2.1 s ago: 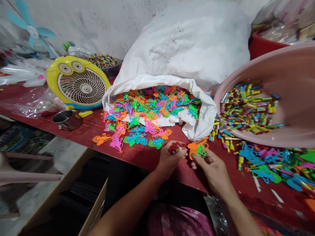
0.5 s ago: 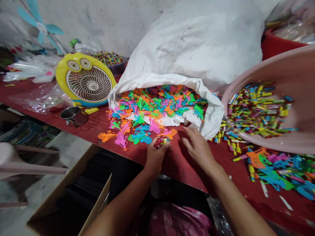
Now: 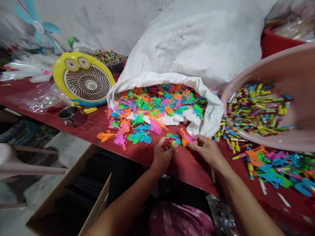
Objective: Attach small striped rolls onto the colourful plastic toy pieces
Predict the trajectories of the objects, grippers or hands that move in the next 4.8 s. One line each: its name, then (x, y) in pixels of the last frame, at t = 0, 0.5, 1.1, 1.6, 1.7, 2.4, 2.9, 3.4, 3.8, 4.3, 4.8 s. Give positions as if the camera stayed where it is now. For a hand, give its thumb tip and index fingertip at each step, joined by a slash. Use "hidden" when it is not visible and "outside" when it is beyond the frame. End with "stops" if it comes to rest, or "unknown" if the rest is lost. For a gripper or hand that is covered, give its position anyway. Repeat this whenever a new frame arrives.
bunch of small red parts: (167, 143) (185, 148) (187, 151) (176, 142) (165, 138) (164, 140) (186, 146) (188, 150) (189, 149) (192, 156) (172, 139)
orange and pink toy pieces: (187, 137) (206, 143) (203, 143) (256, 152) (255, 154) (252, 157) (252, 157) (252, 157) (252, 157) (252, 157) hidden
green and blue toy pieces: (174, 138) (174, 138) (174, 138) (174, 138) (174, 138) (179, 141) (209, 159) (216, 149) (209, 148) (209, 150) (258, 152)
left hand: (179, 143)/(174, 144) (199, 150)/(193, 148) (197, 152)/(193, 150) (186, 144)/(182, 141) (177, 139)/(173, 135) (174, 139)/(172, 138) (202, 153)/(196, 148) (204, 153)/(198, 148) (203, 152)/(195, 151) (200, 157)/(198, 157) (184, 139)/(179, 136)
right hand: (188, 144)/(192, 145) (207, 149)/(209, 147) (203, 150)/(206, 150) (250, 158)/(257, 160) (260, 158)/(273, 156) (183, 148)/(185, 147) (213, 159)/(204, 146) (212, 155)/(208, 157) (206, 156)/(204, 162) (205, 156)/(204, 165) (251, 158)/(259, 163)

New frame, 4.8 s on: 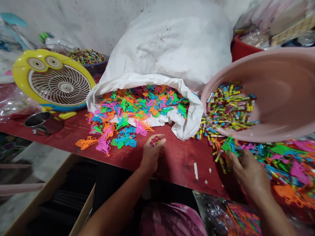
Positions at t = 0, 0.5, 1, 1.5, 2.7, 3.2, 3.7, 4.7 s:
bunch of small red parts: (155, 141) (145, 144) (141, 144) (155, 142) (170, 150) (175, 153) (154, 142) (147, 143)
green and blue toy pieces: (230, 146) (219, 147) stops
orange toy pieces: hidden hidden (155, 129) (170, 142) (186, 147) (189, 146) (235, 147) (233, 159)
pink toy pieces: (141, 128) (141, 128) (141, 128) (141, 128) (141, 128) (141, 128) (141, 128) (159, 138)
left hand: (166, 140)/(163, 137) (155, 142)/(153, 139) (150, 138)/(149, 139) (166, 141)/(163, 146) (179, 152)/(176, 151) (180, 153)/(181, 152) (164, 140)/(163, 139) (156, 139)/(153, 141)
right hand: (225, 152)/(232, 156) (158, 133)/(157, 131) (163, 136)/(166, 139) (184, 147)/(179, 142) (183, 151)/(186, 157) (189, 148)/(187, 153) (242, 149)/(258, 145) (163, 142)/(161, 135)

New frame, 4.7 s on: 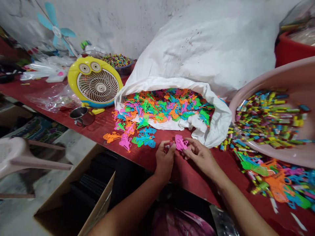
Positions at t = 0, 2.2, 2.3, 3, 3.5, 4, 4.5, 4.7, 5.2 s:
bunch of small red parts: (168, 146) (175, 149) (168, 152) (149, 146) (186, 147) (195, 151) (196, 153) (196, 154) (204, 157)
pink toy pieces: (181, 143) hidden (276, 185) stops
blue toy pieces: hidden hidden (147, 132) (171, 138) (202, 147) (217, 152) (213, 152) (213, 152) (231, 155)
left hand: (177, 144)/(174, 145) (182, 147)/(181, 146) (176, 149)/(175, 148) (156, 142)/(156, 142) (197, 147)/(195, 147) (203, 153)/(203, 151) (201, 155)/(204, 151) (200, 155)/(204, 152) (206, 157)/(208, 152)

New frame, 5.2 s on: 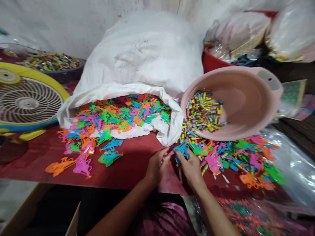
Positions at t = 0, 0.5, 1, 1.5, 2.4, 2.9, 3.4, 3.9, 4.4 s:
bunch of small red parts: (166, 155) hidden hidden hidden hidden hidden (147, 156) (152, 156) (160, 155)
green and blue toy pieces: (109, 158) (109, 158) (109, 158) (109, 158) (111, 154) (140, 150) (160, 149) (167, 158) (172, 154)
single blue toy piece: (113, 144) (113, 144) (113, 144) (113, 144) (110, 144) (139, 140) (140, 143) stops
pink basin of striped rolls: (230, 104) (230, 104) (230, 104) (242, 100) (212, 104) stops
pile of colourful toy pieces with rolls: (241, 161) (241, 161) (252, 159) (268, 159) (242, 156) (217, 153) stops
left hand: (168, 156)/(169, 150) (167, 154)/(167, 151) (203, 151)/(205, 149) (202, 145)/(201, 143) (114, 165)/(117, 159) (126, 155)/(129, 153) (154, 153)/(155, 156) (160, 153)/(159, 156) (163, 155)/(166, 154)
right hand: (180, 150)/(181, 155) (235, 147)/(248, 144) (211, 158)/(213, 148) (222, 146)/(225, 137) (116, 155)/(109, 149) (137, 153)/(134, 148) (155, 147)/(158, 145) (170, 159)/(160, 151) (168, 156)/(170, 164)

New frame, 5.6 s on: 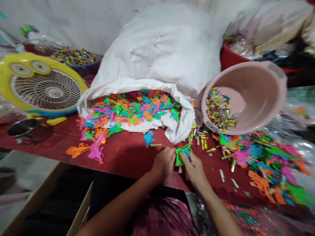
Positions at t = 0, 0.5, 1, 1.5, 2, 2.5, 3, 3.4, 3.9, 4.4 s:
bunch of small red parts: hidden hidden hidden (135, 145) (140, 144) (153, 146) (154, 147) (171, 151) hidden hidden
single blue toy piece: (149, 138) (149, 138) (149, 138) (148, 139) (153, 152) (163, 161) (217, 147) hidden hidden hidden
handful of striped rolls: (199, 136) (199, 136) (199, 136) (199, 136) (199, 136) (199, 136) (199, 136) (199, 136) (186, 130) (169, 136)
left hand: (174, 155)/(177, 154) (158, 150)/(159, 143) (147, 145)/(145, 143) (139, 141)/(141, 145) (145, 142)/(147, 143) (159, 145)/(159, 149) (160, 145)/(159, 146) (178, 148)/(178, 149) (176, 130)/(177, 130) (163, 138)/(164, 136)
right hand: (183, 152)/(182, 162) (226, 146)/(231, 143) (157, 145)/(155, 146) (151, 142)/(146, 135) (158, 157)/(153, 148) (166, 167)/(162, 155) (223, 153)/(226, 144) (237, 148)/(242, 139) (188, 130)/(194, 124) (172, 138)/(173, 129)

